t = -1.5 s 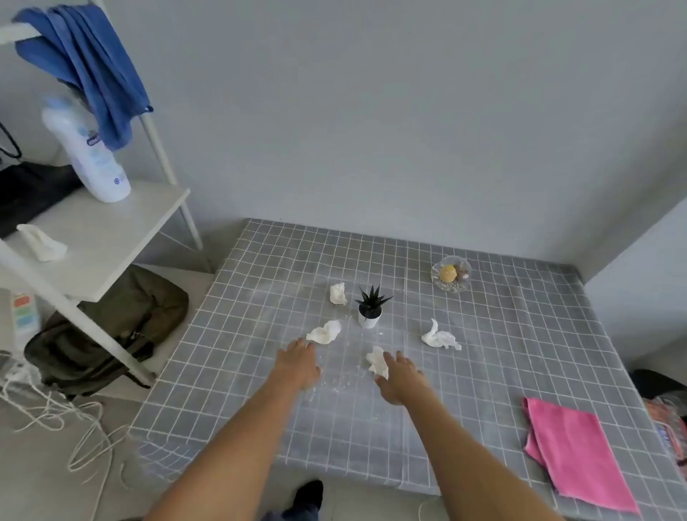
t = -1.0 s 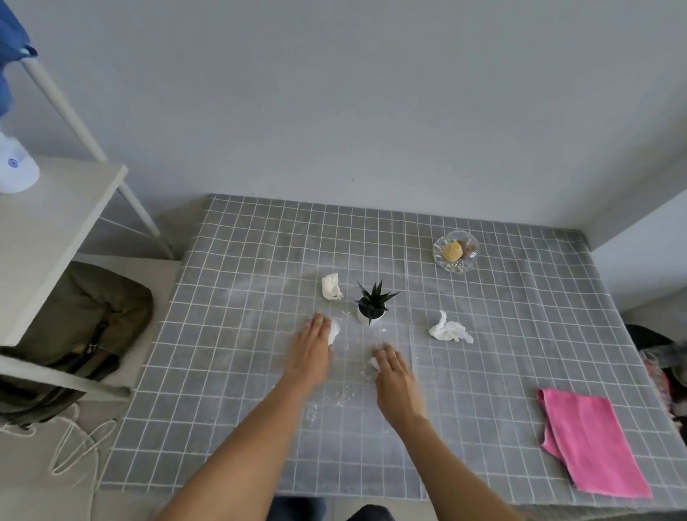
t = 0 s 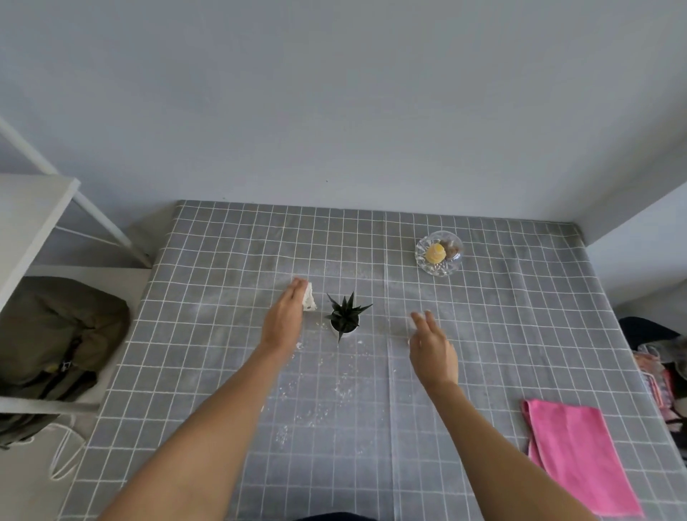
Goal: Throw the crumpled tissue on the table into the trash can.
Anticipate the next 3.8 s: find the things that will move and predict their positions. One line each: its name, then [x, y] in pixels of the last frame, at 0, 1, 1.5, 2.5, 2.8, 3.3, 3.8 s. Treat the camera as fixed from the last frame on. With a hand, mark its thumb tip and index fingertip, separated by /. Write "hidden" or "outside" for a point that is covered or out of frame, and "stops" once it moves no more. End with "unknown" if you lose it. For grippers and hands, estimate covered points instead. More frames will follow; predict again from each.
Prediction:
crumpled white tissue: [424, 339] [413, 337] [349, 387] outside outside outside outside
left hand: [295, 307]/[301, 280] [316, 314]/[312, 292] [240, 384]/[251, 336] outside outside outside outside
right hand: [420, 337]/[414, 317] [416, 362]/[408, 337] [372, 398]/[358, 361] outside outside outside outside

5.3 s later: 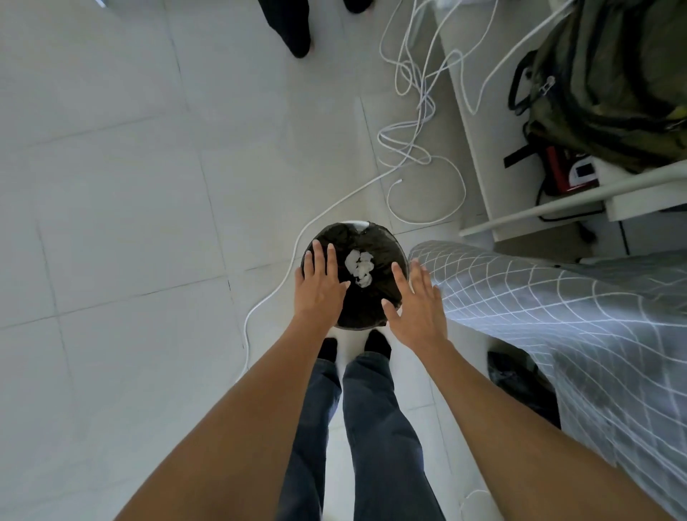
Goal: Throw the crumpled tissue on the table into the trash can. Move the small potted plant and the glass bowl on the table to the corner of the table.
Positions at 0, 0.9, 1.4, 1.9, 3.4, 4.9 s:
left hand: [346, 277]/[326, 241] [461, 323]/[467, 225] outside outside outside outside
right hand: [386, 295]/[400, 259] [573, 373]/[635, 304] outside outside outside outside

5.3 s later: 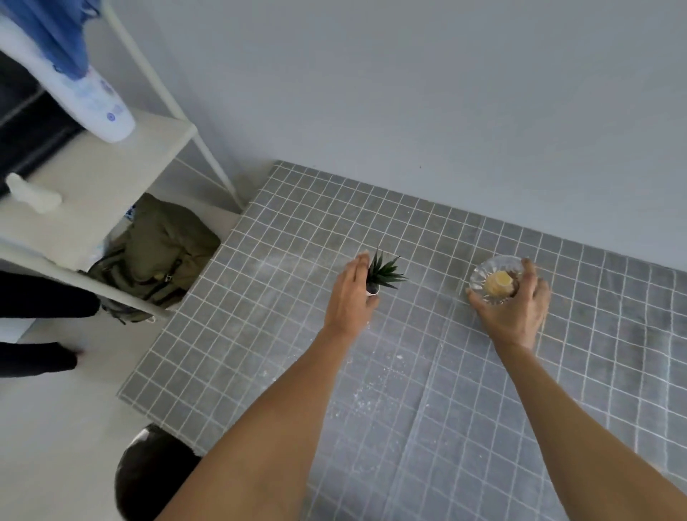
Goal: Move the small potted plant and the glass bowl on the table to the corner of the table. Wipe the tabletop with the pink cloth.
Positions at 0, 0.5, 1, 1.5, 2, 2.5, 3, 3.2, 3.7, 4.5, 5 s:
small potted plant: [378, 277] [283, 248] [266, 209] [283, 195] [277, 199] stops
glass bowl: [499, 281] [381, 253] [319, 215] [325, 208] stops
left hand: [376, 295]/[364, 253] [287, 263]/[271, 229] [273, 224]/[258, 193] [292, 201]/[281, 190] [288, 220]/[264, 194] [274, 271]/[264, 244] [323, 356]/[317, 315] [358, 396]/[356, 349] [441, 520]/[444, 460] outside outside
right hand: [471, 293]/[523, 260] [356, 270]/[396, 229] [299, 230]/[326, 194] [304, 218]/[334, 186] [309, 229]/[343, 191] [327, 274]/[351, 255] [398, 388]/[426, 359] [441, 437]/[475, 409] outside outside outside

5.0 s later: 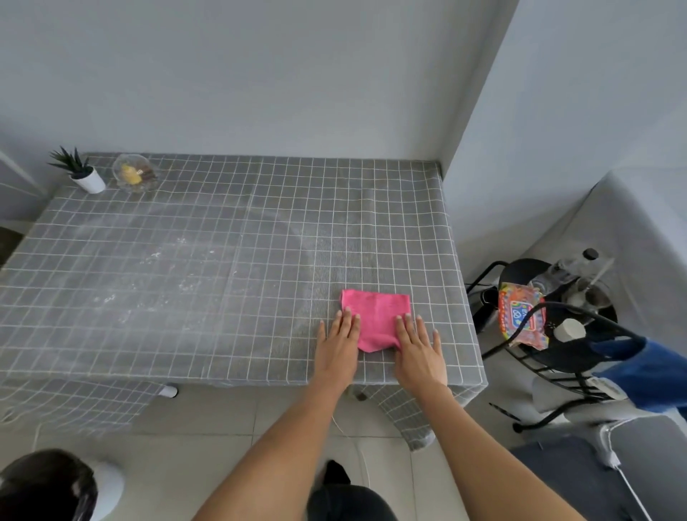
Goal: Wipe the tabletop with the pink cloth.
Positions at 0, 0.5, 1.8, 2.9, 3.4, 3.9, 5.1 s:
pink cloth: [377, 319] [333, 283] [79, 270] [109, 228] [121, 238] [173, 239] [113, 239]
left hand: [345, 342]/[355, 305] [305, 290]/[303, 253] [38, 272]/[35, 240] [74, 240]/[76, 216] [59, 224]/[65, 209] [56, 224]/[61, 207] [46, 230]/[52, 213]
right hand: [398, 343]/[403, 311] [352, 279]/[358, 247] [81, 259]/[90, 232] [91, 229]/[118, 213] [80, 228]/[113, 208] [150, 223]/[169, 205] [86, 232]/[97, 212]

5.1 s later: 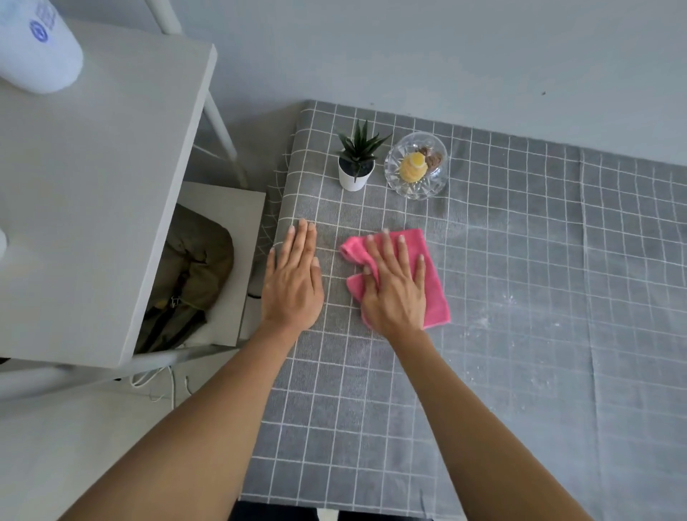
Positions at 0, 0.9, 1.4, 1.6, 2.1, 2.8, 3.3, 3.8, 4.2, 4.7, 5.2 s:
pink cloth: [397, 278] [398, 281] [458, 284] [457, 285] [429, 300] [421, 302] [384, 340] [426, 345] [457, 374] [452, 397] [553, 409]
left hand: [313, 259]/[309, 226] [313, 260]/[307, 226] [312, 259]/[306, 226] [320, 271]/[313, 238] [322, 313]/[320, 276] [321, 313]/[318, 277] [320, 315]/[317, 277] [348, 336]/[343, 299] [346, 367]/[344, 327] stops
right hand: [373, 270]/[376, 233] [367, 273]/[372, 237] [429, 266]/[448, 237] [422, 264]/[458, 241] [397, 286]/[421, 252] [383, 286]/[421, 257] [345, 333]/[374, 294] [392, 335]/[418, 298] [418, 366]/[442, 328] [419, 378]/[454, 348] [523, 396]/[546, 360]

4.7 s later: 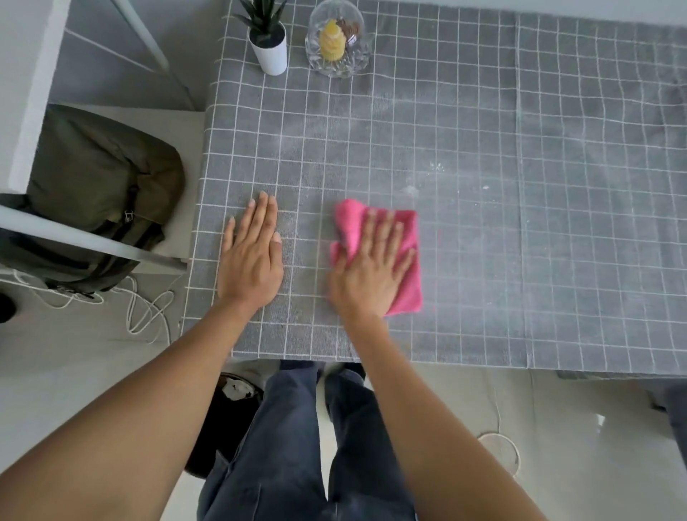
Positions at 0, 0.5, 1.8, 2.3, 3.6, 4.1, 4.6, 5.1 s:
pink cloth: [377, 257] [476, 260] [308, 295] [411, 316] [341, 326] [380, 300] [382, 256] [329, 227]
left hand: [272, 234]/[268, 200] [270, 234]/[265, 199] [239, 272]/[235, 235] [240, 276]/[234, 238] [233, 302]/[231, 264] [233, 286]/[229, 249] [236, 227]/[231, 193] [235, 229]/[231, 194]
right hand: [342, 240]/[377, 211] [448, 251]/[471, 217] [266, 289]/[293, 250] [379, 302]/[409, 268] [304, 321]/[328, 280] [352, 272]/[394, 253] [351, 242]/[379, 209] [290, 212]/[329, 180]

